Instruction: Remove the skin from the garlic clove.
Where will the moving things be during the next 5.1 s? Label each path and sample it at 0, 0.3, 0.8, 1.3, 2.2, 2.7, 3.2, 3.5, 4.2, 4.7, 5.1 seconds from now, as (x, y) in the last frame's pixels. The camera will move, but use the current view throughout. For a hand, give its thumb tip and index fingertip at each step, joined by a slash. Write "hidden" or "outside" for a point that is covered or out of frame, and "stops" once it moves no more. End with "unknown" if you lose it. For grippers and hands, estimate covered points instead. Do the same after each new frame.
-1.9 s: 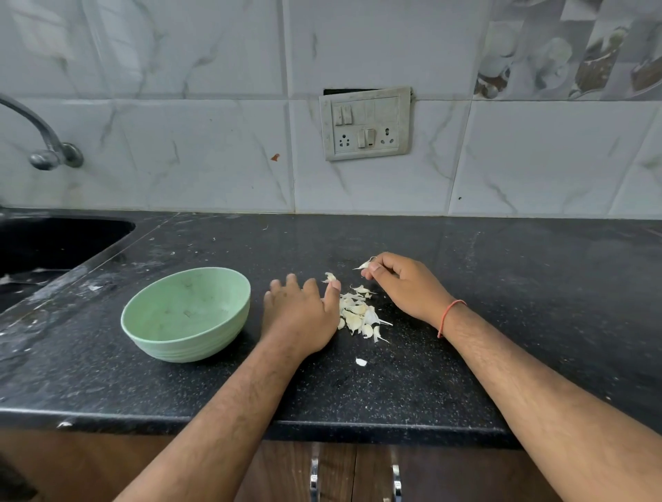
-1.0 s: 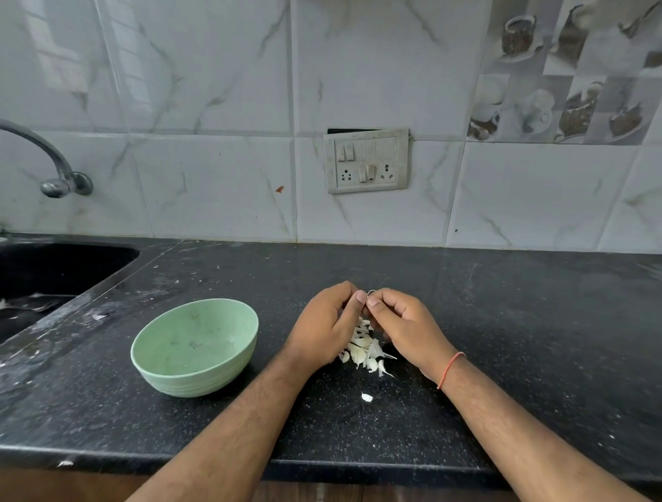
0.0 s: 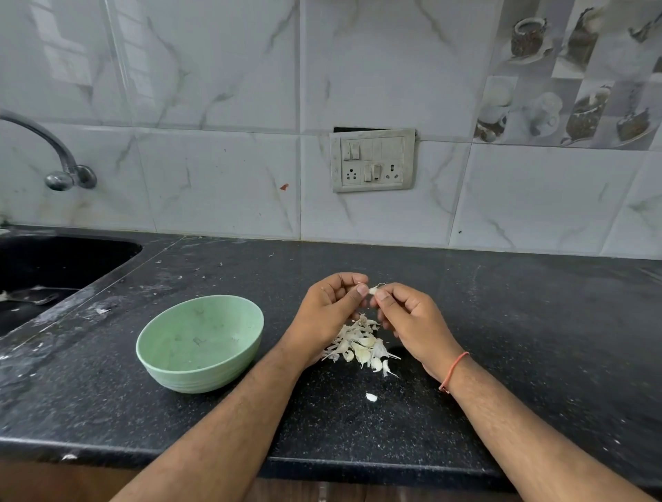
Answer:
left hand: (363, 290)/(365, 280) (363, 289)/(366, 279) (365, 291)/(367, 283) (364, 290)/(370, 281) (362, 291)/(372, 287) (361, 290)/(370, 287) (362, 290)/(372, 287) (365, 291)/(375, 289) (371, 301)/(375, 288) stops
right hand: (378, 291)/(370, 305) (377, 294)/(369, 309) (377, 295)/(371, 310) (378, 298)/(376, 312) (375, 300)/(371, 290) (375, 300)/(371, 293) (380, 296)/(373, 314) (381, 294)/(376, 311) (382, 296)/(373, 314) (378, 298)/(370, 308) (378, 297)/(369, 304)

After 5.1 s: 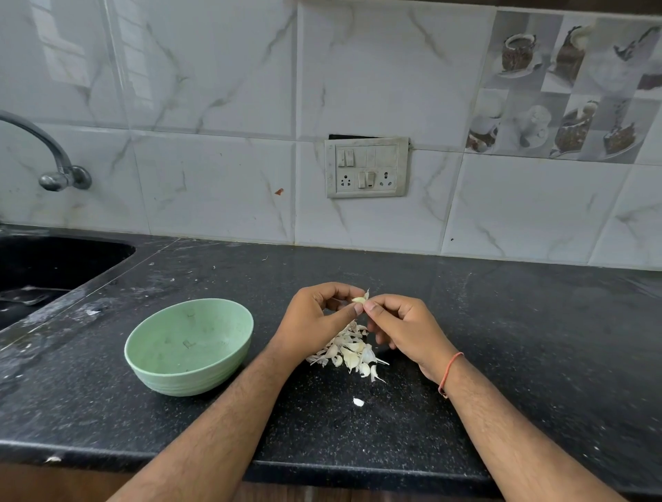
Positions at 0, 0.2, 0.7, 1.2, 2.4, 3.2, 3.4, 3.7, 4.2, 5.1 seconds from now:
small garlic clove: (360, 300) (359, 302) (364, 311) (362, 307) (374, 294) hidden hidden hidden hidden (206, 363)
left hand: (360, 306)/(361, 294) (360, 306)/(362, 296) (363, 318)/(364, 306) (360, 314)/(362, 303) (370, 302)/(368, 276) (196, 333)/(213, 312) (201, 337)/(213, 326) (224, 319)/(231, 313) (338, 333)/(355, 317) (341, 306)/(357, 306)
right hand: (367, 303)/(358, 310) (370, 300)/(360, 309) (371, 301)/(368, 303) (384, 304)/(382, 314) (383, 296)/(378, 295) (226, 326)/(231, 325) (244, 335)/(237, 325) (268, 313)/(263, 316) (353, 365)/(354, 348) (352, 364)/(349, 353)

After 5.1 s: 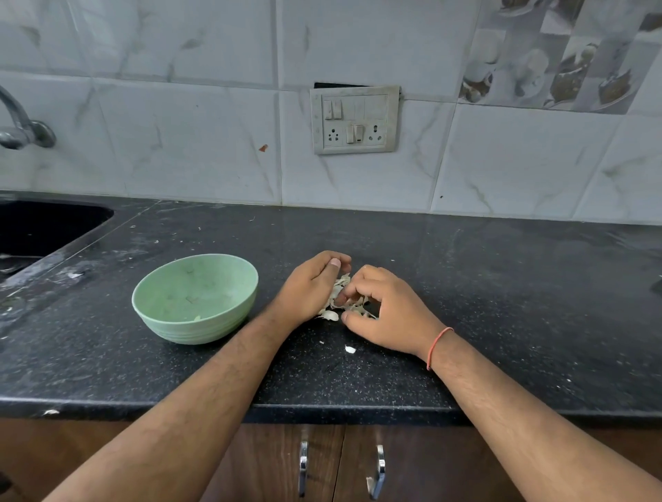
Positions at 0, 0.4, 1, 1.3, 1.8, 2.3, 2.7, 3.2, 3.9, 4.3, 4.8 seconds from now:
left hand: (332, 262)/(348, 262) (330, 251)/(348, 257) (358, 268)/(356, 257) (357, 262)/(353, 254) (344, 255)/(345, 258) (341, 256)/(345, 259) (355, 264)/(356, 268) (351, 261)/(356, 253) (353, 261)/(353, 246) (355, 262)/(360, 240) (352, 261)/(354, 243)
right hand: (344, 315)/(341, 305) (329, 314)/(332, 310) (364, 260)/(355, 267) (361, 258)/(350, 258) (360, 263)/(355, 275) (353, 275)/(354, 265) (363, 257)/(359, 252) (359, 263)/(353, 269) (360, 265)/(348, 266) (360, 265)/(351, 265) (361, 259)/(354, 258)

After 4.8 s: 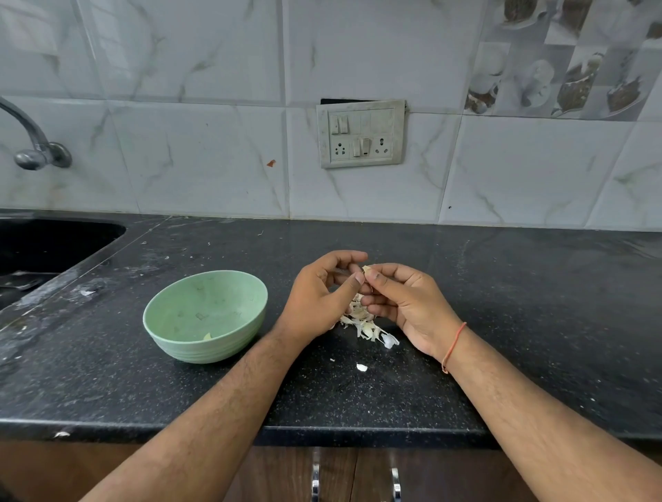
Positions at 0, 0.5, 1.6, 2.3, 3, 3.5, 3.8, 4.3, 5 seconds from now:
small garlic clove: (366, 270) hidden (365, 280) (364, 285) (364, 283) (364, 281) (364, 280) stops
left hand: (362, 276)/(363, 258) (352, 272)/(357, 275) (358, 283)/(356, 269) (360, 286)/(359, 265) (359, 286)/(364, 266) (359, 285)/(364, 266) (358, 285)/(363, 266) (362, 286)/(371, 262) (357, 276)/(361, 283)
right hand: (370, 274)/(363, 273) (396, 286)/(393, 291) (370, 286)/(367, 280) (370, 289)/(366, 283) (368, 286)/(365, 280) (370, 284)/(367, 278) (370, 285)/(366, 281) (377, 283)/(371, 276) (375, 284)/(369, 276)

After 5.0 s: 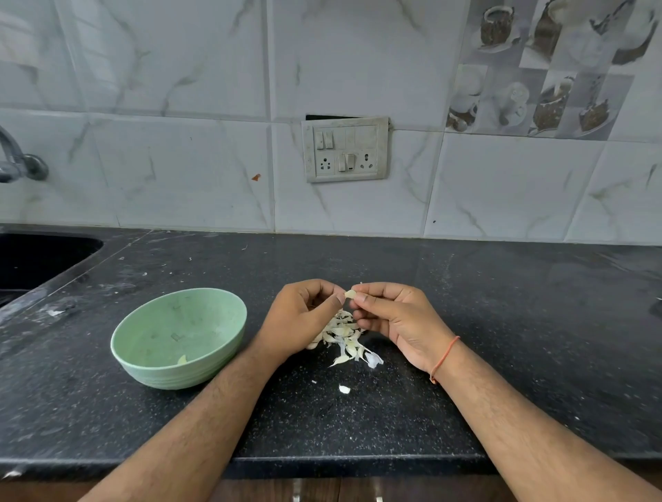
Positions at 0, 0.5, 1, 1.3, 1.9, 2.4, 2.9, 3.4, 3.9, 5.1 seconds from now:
left hand: (340, 293)/(344, 300) (343, 293)/(344, 301) (345, 298)/(346, 304) (340, 300)/(340, 305) (343, 300)/(342, 307) (348, 306)/(343, 305) (347, 305)/(352, 291) (345, 299)/(349, 291) (344, 302)/(347, 302) (346, 308)/(348, 313)

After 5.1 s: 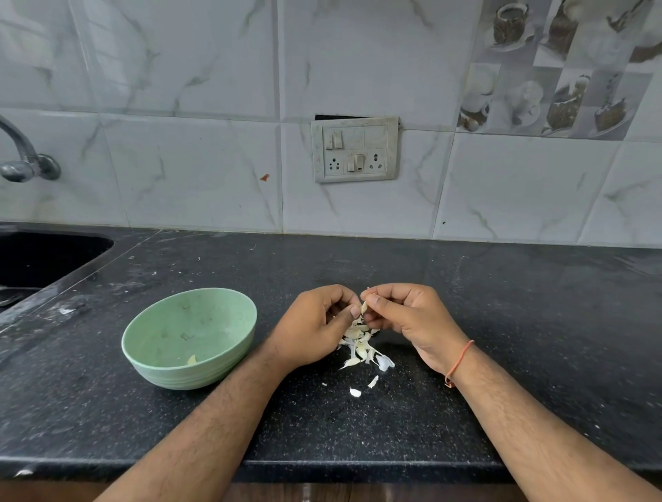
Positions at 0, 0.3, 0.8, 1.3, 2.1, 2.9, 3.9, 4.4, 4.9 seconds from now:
small garlic clove: (364, 306) (361, 309) (358, 300) (358, 297) (356, 297) (354, 290) stops
left hand: (357, 309)/(359, 314) (353, 305)/(356, 311) (350, 298)/(354, 302) (347, 293)/(350, 299) (352, 287)/(354, 299) (343, 280)/(352, 296) (344, 281)/(355, 299) (348, 288)/(349, 283) (351, 292)/(352, 288)

